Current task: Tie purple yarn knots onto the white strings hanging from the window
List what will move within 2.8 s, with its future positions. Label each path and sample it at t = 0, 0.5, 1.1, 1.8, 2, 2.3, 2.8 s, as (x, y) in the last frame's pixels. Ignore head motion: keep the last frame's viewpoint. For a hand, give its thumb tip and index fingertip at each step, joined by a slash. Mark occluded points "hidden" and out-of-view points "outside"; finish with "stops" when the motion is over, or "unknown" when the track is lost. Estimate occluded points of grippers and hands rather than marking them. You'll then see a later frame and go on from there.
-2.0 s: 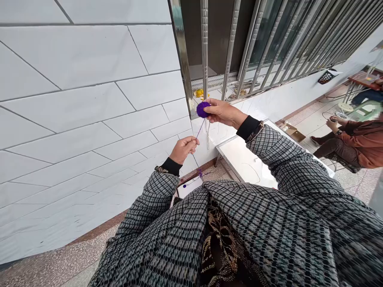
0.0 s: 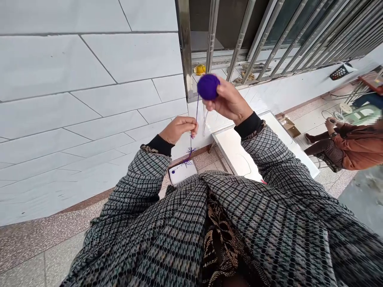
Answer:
purple yarn ball: (208, 87) (218, 110) (250, 81) (207, 103) (212, 87) (213, 84) (211, 104)
left hand: (197, 128)/(194, 133) (193, 130)/(200, 131) (173, 160)/(170, 160) (198, 111)/(200, 115) (201, 126)/(200, 130) (199, 133)/(197, 138) (192, 133)/(188, 138)
right hand: (205, 87)/(199, 82) (226, 112)/(203, 103) (237, 87)/(233, 91) (207, 94)/(204, 101) (209, 83)/(211, 84) (202, 82)/(203, 84) (215, 106)/(201, 98)

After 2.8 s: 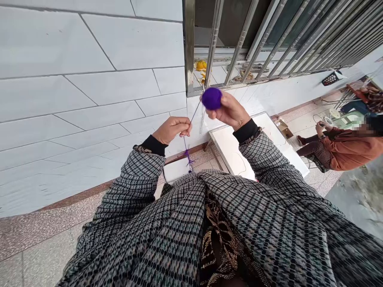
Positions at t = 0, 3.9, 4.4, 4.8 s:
purple yarn ball: (212, 99) hidden (228, 14) (195, 73)

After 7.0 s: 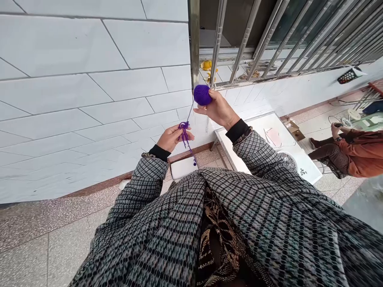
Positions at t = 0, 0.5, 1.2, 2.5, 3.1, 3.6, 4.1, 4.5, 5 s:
purple yarn ball: (202, 95) (196, 114) (217, 121) (212, 70) (257, 77) (247, 67) (223, 67) (242, 78) (238, 99)
left hand: (186, 127)/(189, 130) (185, 116)/(186, 125) (99, 122)/(110, 133) (205, 131)/(207, 118) (156, 156)/(153, 160) (120, 206)/(113, 214) unknown
right hand: (201, 82)/(200, 93) (196, 106)/(194, 112) (220, 114)/(214, 121) (224, 56)/(204, 69) (265, 62)/(246, 71) (253, 48)/(232, 64) (232, 42)/(205, 68) (252, 61)/(231, 76) (238, 86)/(234, 91)

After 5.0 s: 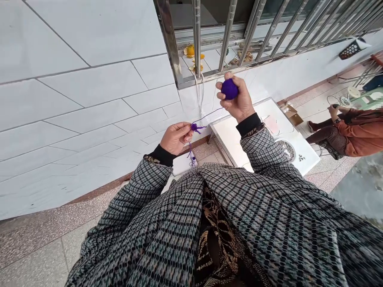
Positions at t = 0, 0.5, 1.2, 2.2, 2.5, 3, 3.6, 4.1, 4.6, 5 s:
purple yarn ball: (230, 89) (195, 120) (204, 117) (196, 130) (204, 139) (204, 137) (192, 133) (193, 133) (201, 129) (195, 133)
left hand: (195, 126)/(191, 128) (179, 121)/(177, 127) (159, 122)/(157, 129) (180, 124)/(179, 127) (159, 114)/(156, 121) (157, 113)/(156, 123) (170, 118)/(171, 125) (180, 128)/(180, 130) (157, 118)/(158, 131) (186, 132)/(181, 132)
right hand: (228, 74)/(224, 81) (184, 127)/(186, 124) (195, 99)/(201, 111) (178, 115)/(187, 127) (189, 136)/(190, 139) (190, 131)/(187, 134) (179, 127)/(182, 130) (184, 128)/(184, 132) (194, 125)/(195, 127) (185, 125)/(186, 128)

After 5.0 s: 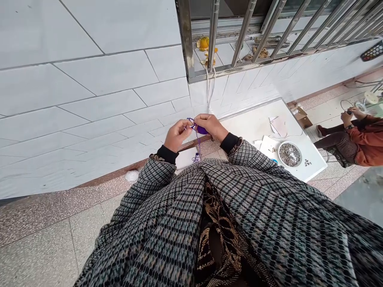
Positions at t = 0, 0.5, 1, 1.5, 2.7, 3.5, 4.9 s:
purple yarn ball: (202, 129) (201, 138) (202, 134) (208, 140) (221, 137) (226, 141) (215, 110)
left hand: (193, 128)/(188, 127) (190, 120)/(189, 127) (189, 119)/(184, 128) (174, 117)/(173, 126) (186, 136)/(187, 139) (131, 125)/(125, 125) unknown
right hand: (192, 121)/(193, 124) (187, 132)/(191, 136) (192, 125)/(191, 131) (197, 137)/(199, 140) (210, 132)/(212, 133) (212, 138)/(215, 141) (200, 99)/(207, 103)

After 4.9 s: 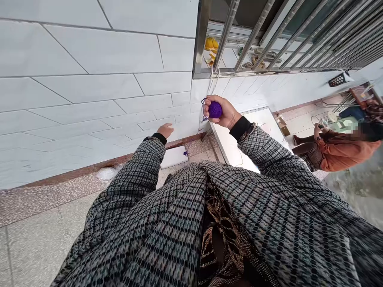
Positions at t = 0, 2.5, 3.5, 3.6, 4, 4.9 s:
purple yarn ball: (215, 110) (228, 115) (230, 90) (236, 83) (246, 77) (238, 106)
right hand: (202, 97)/(208, 102) (218, 97)/(221, 113) (209, 56)/(216, 79) (218, 48)/(223, 71) (238, 50)/(240, 62) (231, 85)/(228, 94)

